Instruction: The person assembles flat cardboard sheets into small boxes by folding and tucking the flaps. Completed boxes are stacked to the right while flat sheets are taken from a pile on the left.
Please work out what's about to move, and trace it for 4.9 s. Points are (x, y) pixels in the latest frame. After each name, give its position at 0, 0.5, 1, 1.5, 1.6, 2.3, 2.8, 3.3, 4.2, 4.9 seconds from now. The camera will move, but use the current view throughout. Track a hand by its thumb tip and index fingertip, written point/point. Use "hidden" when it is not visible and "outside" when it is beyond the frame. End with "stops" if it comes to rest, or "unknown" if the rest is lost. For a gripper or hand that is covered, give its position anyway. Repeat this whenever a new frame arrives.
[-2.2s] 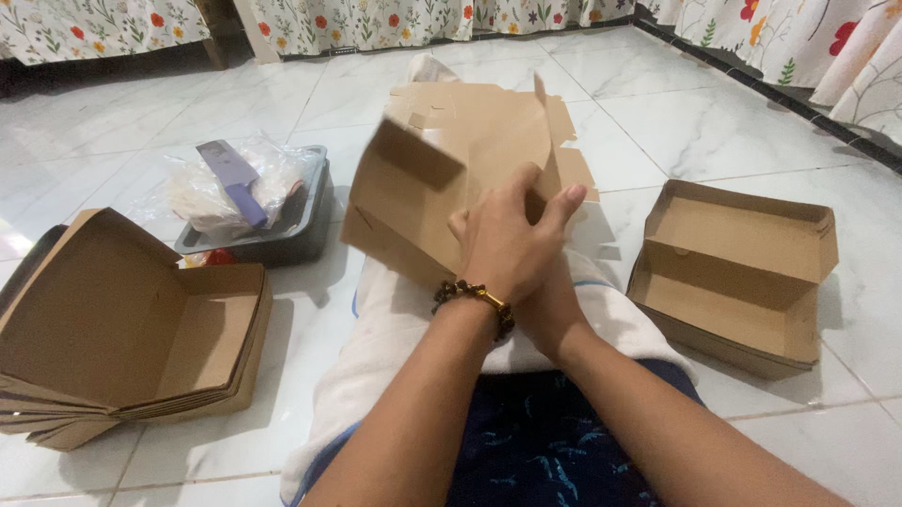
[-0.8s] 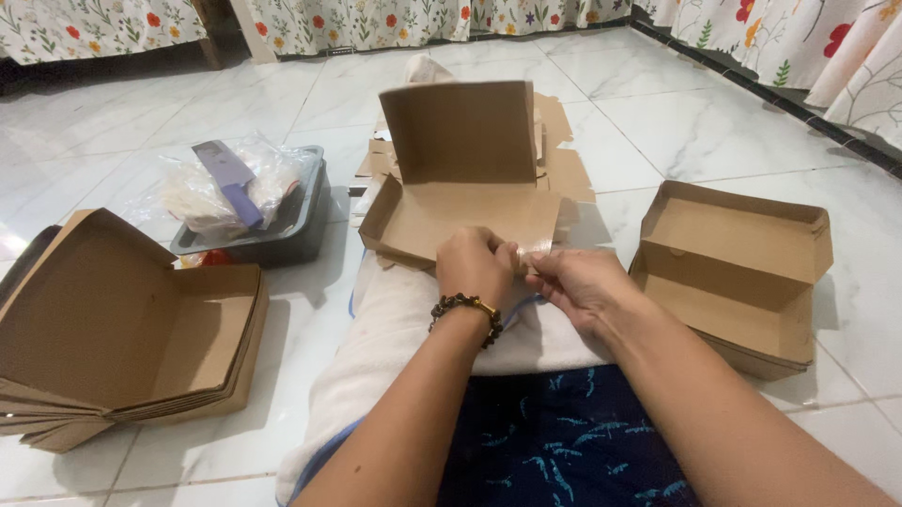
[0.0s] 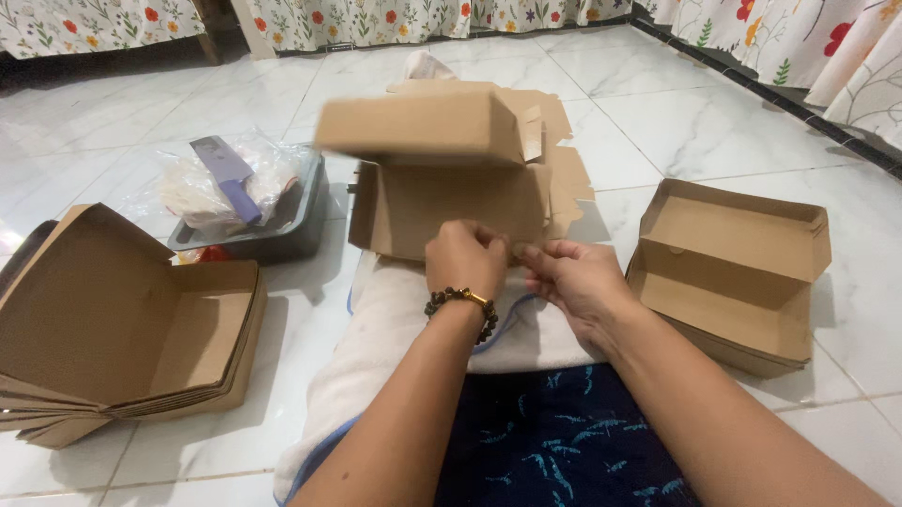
brown cardboard clamshell box: (440, 172) (457, 166) (454, 165) (423, 163) (426, 162) (429, 171) (409, 211) (446, 216) (471, 214) (474, 215)
left hand: (502, 236)/(492, 243) (513, 255)/(504, 258) (501, 247)/(497, 255) (499, 276)/(499, 262) (500, 272)/(505, 262) (518, 260)/(510, 259) (515, 232)/(494, 241) (544, 263)/(529, 268) (421, 245)/(418, 241) (431, 258)/(407, 243)
right hand: (527, 250)/(525, 251) (524, 252)/(519, 255) (521, 258)/(516, 256) (522, 268)/(522, 263) (520, 271)/(519, 264) (518, 260)/(518, 247) (526, 261)/(507, 251) (541, 247)/(529, 233) (553, 218)/(532, 237) (528, 250)/(545, 221)

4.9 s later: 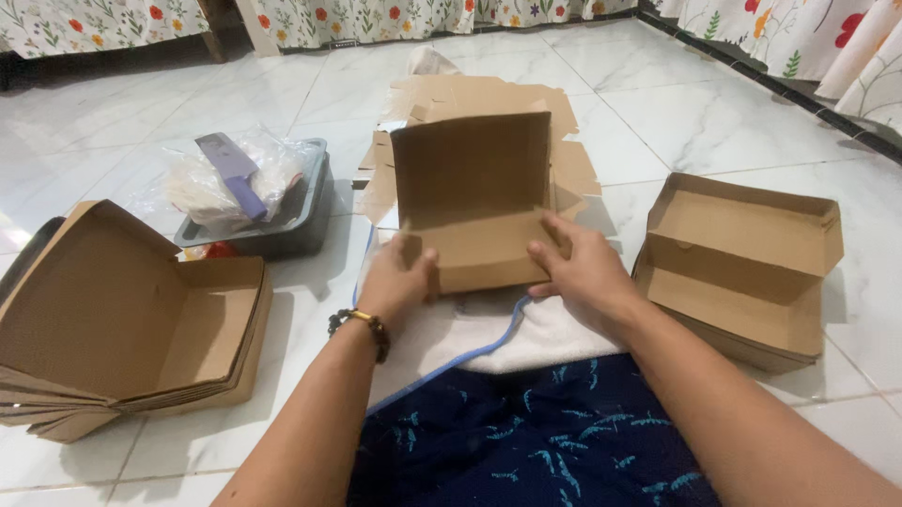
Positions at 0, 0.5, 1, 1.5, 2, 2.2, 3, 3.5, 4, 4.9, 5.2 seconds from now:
brown cardboard clamshell box: (474, 207) (434, 174) (446, 201) (439, 197) (459, 181) (459, 168) (424, 171) (423, 176) (447, 182) (526, 191) (657, 175)
left hand: (431, 250)/(406, 236) (411, 242)/(409, 233) (365, 191)/(395, 209) (308, 196)/(367, 183) (412, 158)/(422, 199) (419, 151)/(426, 184) (358, 119)/(364, 157) (352, 118)/(346, 146) (397, 125)/(403, 123) (470, 264)/(449, 227) (583, 275)/(560, 238)
right hand: (527, 241)/(545, 212) (484, 237)/(490, 230) (538, 176)/(532, 168) (586, 172)/(533, 188) (566, 191)/(518, 201) (565, 188)/(517, 196) (517, 194)/(478, 201) (507, 203)/(467, 199) (502, 205)/(474, 229) (579, 239)/(567, 225) (692, 249)/(669, 235)

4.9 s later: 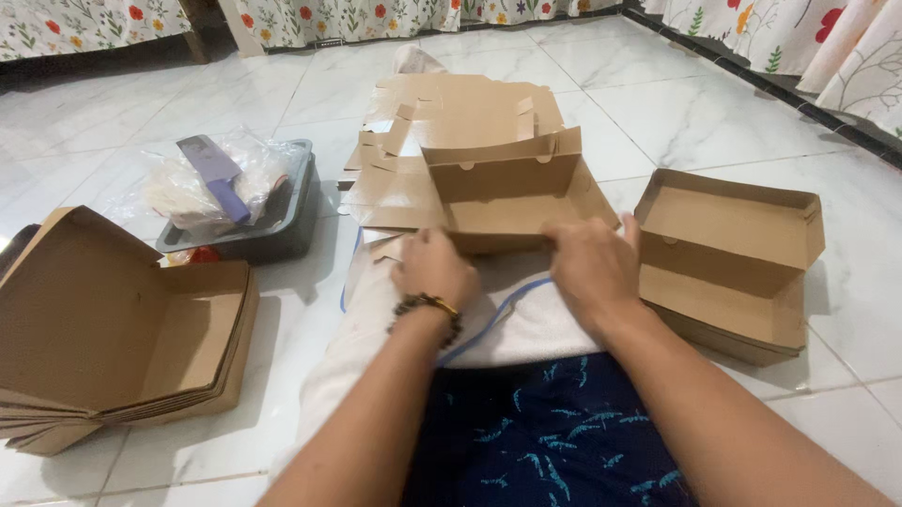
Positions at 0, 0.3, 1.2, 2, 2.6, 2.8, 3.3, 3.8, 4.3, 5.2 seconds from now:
brown cardboard clamshell box: (514, 194) (643, 177) (731, 232) (738, 245) (741, 264) stops
brown die-cut cardboard box sheet: (430, 158) (430, 158) (430, 158) (430, 158) (445, 167) (445, 172) (441, 173) (468, 188) (457, 193) (461, 191)
left hand: (461, 268)/(440, 231) (572, 277)/(550, 240) (656, 318)/(634, 297) (637, 323)/(630, 313) (528, 222)/(509, 198) (519, 239)/(482, 227) (506, 233)/(486, 229) (505, 191)/(492, 204) (440, 249)/(451, 228) (481, 250)/(476, 245)
right hand: (568, 242)/(556, 228) (679, 250)/(657, 236) (730, 299)/(703, 279) (720, 329)/(688, 311) (597, 232)/(590, 228) (532, 222)/(536, 210) (523, 244)/(530, 211) (537, 186)/(528, 191) (544, 234)/(536, 191) (575, 202)/(559, 192)

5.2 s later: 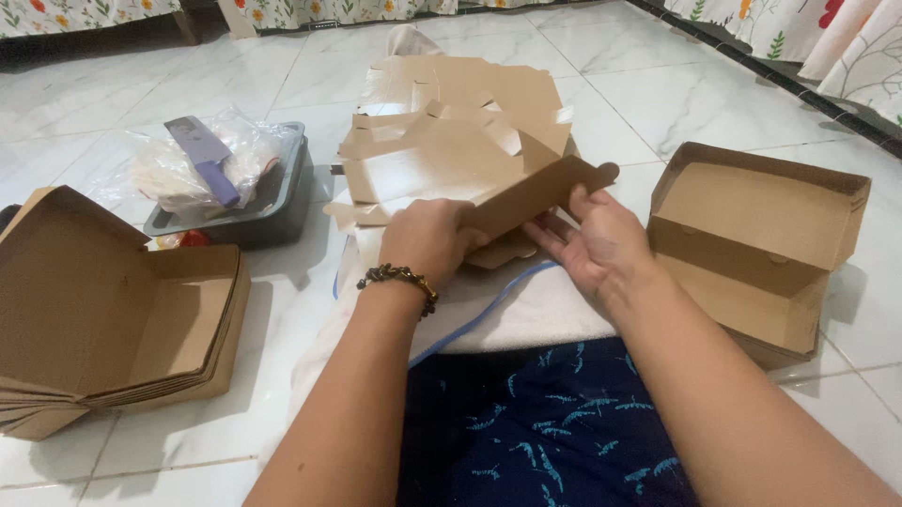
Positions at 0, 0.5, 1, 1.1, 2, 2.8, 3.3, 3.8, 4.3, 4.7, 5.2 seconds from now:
brown die-cut cardboard box sheet: (458, 172) (454, 174) (456, 152) (452, 136) (438, 149) (396, 120) (391, 106) (422, 153) (441, 173) (439, 104) (403, 64)
left hand: (478, 231)/(473, 227) (495, 130)/(485, 159) (501, 182)/(495, 178) (499, 169)/(492, 164) (489, 219)/(473, 216) (489, 167)/(478, 185) (506, 201)/(493, 213) (534, 229)/(532, 242) (520, 210)/(492, 213) (514, 128)/(506, 141) (498, 120)/(493, 121)
right hand: (575, 184)/(559, 173) (546, 196)/(527, 192) (541, 181)/(531, 193) (541, 176)/(534, 184) (492, 221)/(506, 225) (525, 190)/(511, 222) (535, 201)/(513, 231) (520, 207)/(516, 231) (482, 225)/(473, 248) (546, 183)/(501, 190) (546, 137)/(491, 132)

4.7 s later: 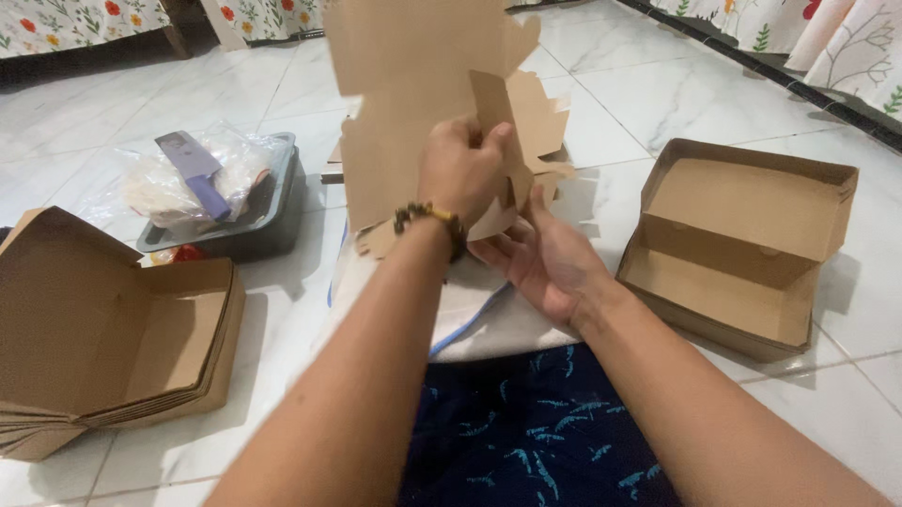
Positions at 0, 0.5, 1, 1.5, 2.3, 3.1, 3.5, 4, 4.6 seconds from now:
brown die-cut cardboard box sheet: (423, 113) (383, 75) (375, 173) (381, 186) (379, 165) (454, 118) (534, 144) (483, 126) (457, 123)
left hand: (499, 133)/(492, 146) (480, 127)/(476, 128) (462, 180)/(468, 171) (466, 185)/(468, 180) (475, 179)/(475, 180) (455, 190)/(458, 158) (482, 208)/(485, 194) (495, 192)/(496, 179) (481, 188)/(471, 183)
right hand: (533, 187)/(488, 195) (530, 142)/(475, 138) (505, 163)/(480, 173) (503, 163)/(493, 176) (518, 165)/(480, 212) (534, 153)/(514, 189) (544, 163)/(536, 178) (510, 200)/(532, 185) (509, 190)/(512, 195)

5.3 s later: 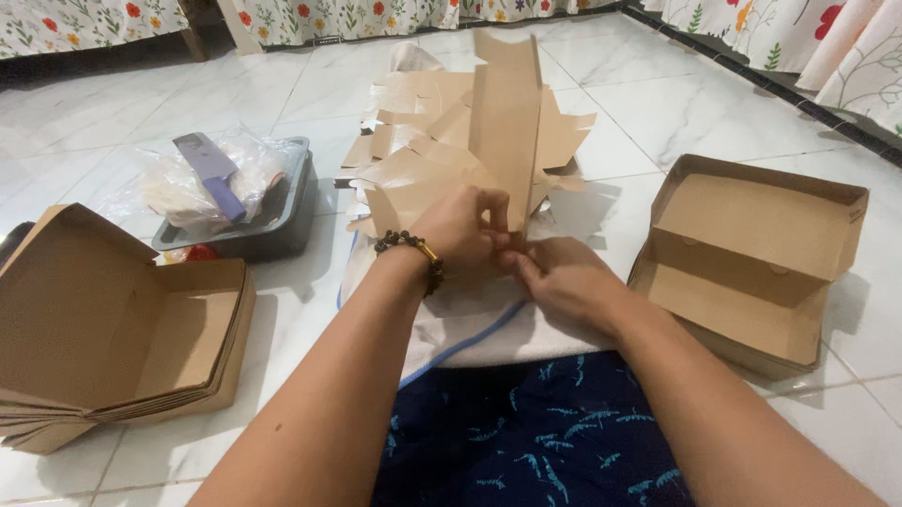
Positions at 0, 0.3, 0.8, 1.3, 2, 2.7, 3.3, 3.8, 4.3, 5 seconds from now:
brown die-cut cardboard box sheet: (496, 169) (493, 174) (490, 177) (494, 166) (491, 143) (433, 195) (430, 171) (443, 182) (432, 175) (468, 169)
left hand: (507, 253)/(491, 238) (502, 243)/(495, 235) (462, 241)/(456, 233) (460, 227)/(451, 225) (446, 233)/(443, 215) (514, 205)/(489, 181) (466, 178)/(461, 170) (463, 195)/(454, 157) (448, 193)/(437, 150) (483, 207)/(475, 187)
right hand: (505, 250)/(506, 256) (507, 249)/(515, 266) (514, 242)/(512, 260) (533, 217)/(525, 241) (522, 209)/(516, 203) (473, 241)/(502, 176) (470, 237)/(500, 160) (490, 219)/(499, 159) (489, 219)/(484, 204) (499, 193)/(515, 201)

